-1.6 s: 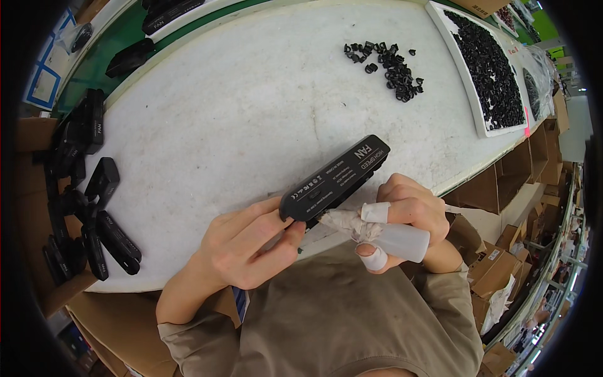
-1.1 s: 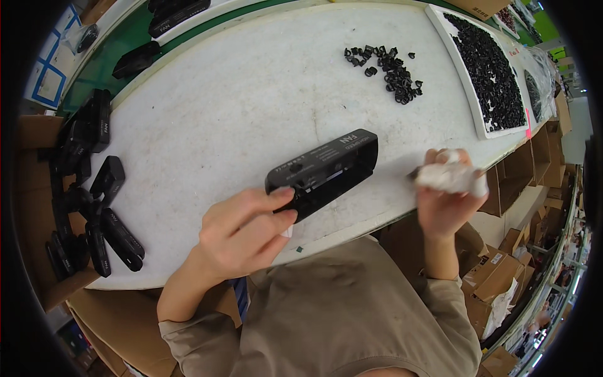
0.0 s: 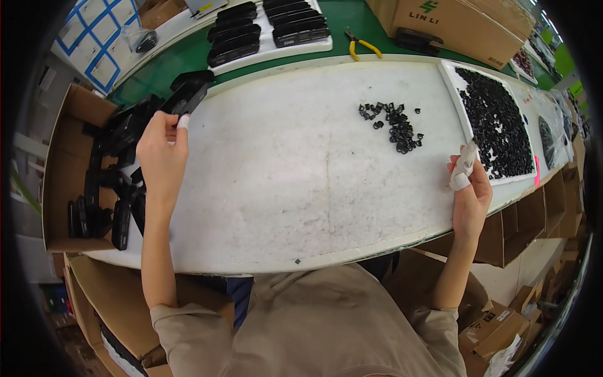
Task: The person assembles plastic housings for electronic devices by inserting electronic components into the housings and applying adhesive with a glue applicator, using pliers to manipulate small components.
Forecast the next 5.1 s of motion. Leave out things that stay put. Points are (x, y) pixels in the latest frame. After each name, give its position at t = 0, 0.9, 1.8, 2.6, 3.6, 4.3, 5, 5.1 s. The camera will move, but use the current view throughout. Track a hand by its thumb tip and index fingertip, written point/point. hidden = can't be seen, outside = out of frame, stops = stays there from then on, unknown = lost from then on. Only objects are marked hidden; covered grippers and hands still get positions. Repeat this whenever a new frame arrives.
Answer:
black plastic fan housing: (185, 100) (179, 126) (179, 126) (179, 126) (182, 123) (201, 94) (230, 77) (228, 76)
black plastic fan housing: (192, 78) (193, 83) (270, 192) (274, 179) stops
tape-wrapped glue bottle: (464, 163) (473, 166) (454, 137) stops
left hand: (181, 120)/(174, 126) (186, 92)/(189, 79) (263, 215)/(267, 206) (268, 200)/(261, 165) (173, 147)/(181, 121) (183, 107)/(186, 98) (216, 91)/(210, 79) (213, 101)/(206, 85)
right hand: (458, 176)/(463, 149) (469, 178)/(472, 152) (445, 147)/(455, 127) (407, 146)/(401, 126) (402, 135)/(389, 117) (399, 135)/(385, 126) stops

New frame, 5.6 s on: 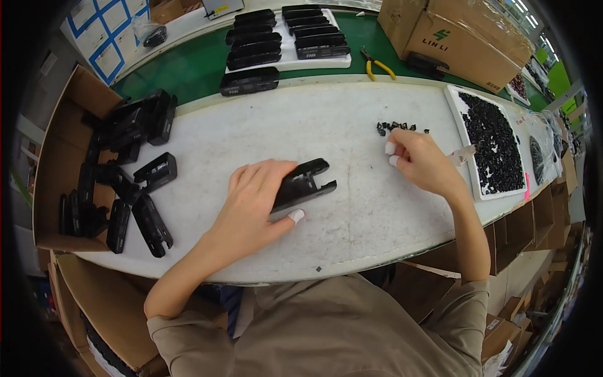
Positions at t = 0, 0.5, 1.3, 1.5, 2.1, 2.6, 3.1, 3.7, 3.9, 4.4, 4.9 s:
black plastic fan housing: (294, 188) (297, 190) (308, 199) (309, 199) (307, 200) (304, 197) (306, 198) (307, 201) stops
tape-wrapped glue bottle: (460, 156) (460, 156) (460, 156) (460, 156) (460, 156) (460, 156) (470, 158) (389, 189) (372, 190) stops
small black plastic clip: hidden hidden (360, 185) (323, 193) (319, 194) (318, 194) (319, 194) (323, 197) stops
left hand: (298, 220)/(293, 169) (298, 210)/(291, 167) (292, 220)/(303, 180) (292, 221)/(305, 182) (292, 221)/(304, 182) (290, 217)/(299, 178) (290, 218)/(300, 178) (287, 228)/(304, 184) stops
right hand: (401, 154)/(397, 148) (385, 174)/(378, 169) (375, 198)/(369, 179) (344, 207)/(336, 192) (400, 195)/(400, 176) (481, 187)/(498, 187) (455, 168)/(475, 152) (401, 189)/(397, 175) (378, 200)/(379, 178) (375, 202)/(377, 181) (374, 203)/(375, 181)

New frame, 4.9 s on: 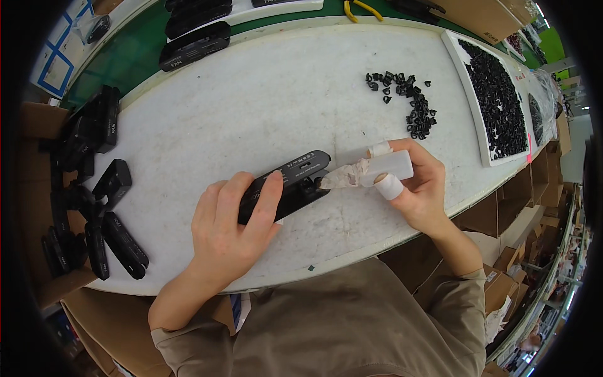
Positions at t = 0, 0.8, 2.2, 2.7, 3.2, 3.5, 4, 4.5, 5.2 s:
black plastic fan housing: (285, 187) (226, 140) (272, 190) (273, 181) (283, 185) (284, 185) (285, 185) (290, 191) (313, 192)
tape-wrapped glue bottle: (370, 171) (483, 135) (461, 116) (467, 121) stops
left hand: (263, 216)/(279, 176) (237, 175)/(203, 126) (268, 211)/(252, 168) (267, 204)/(248, 160) (271, 206)/(259, 162) unknown
right hand: (373, 183)/(372, 153) (470, 149)/(473, 118) (461, 156)/(491, 110) (425, 149)/(422, 128) (417, 128)/(416, 98) (393, 167)/(396, 127) (403, 162)/(402, 125) (392, 168)/(395, 150) (391, 174)/(408, 166)

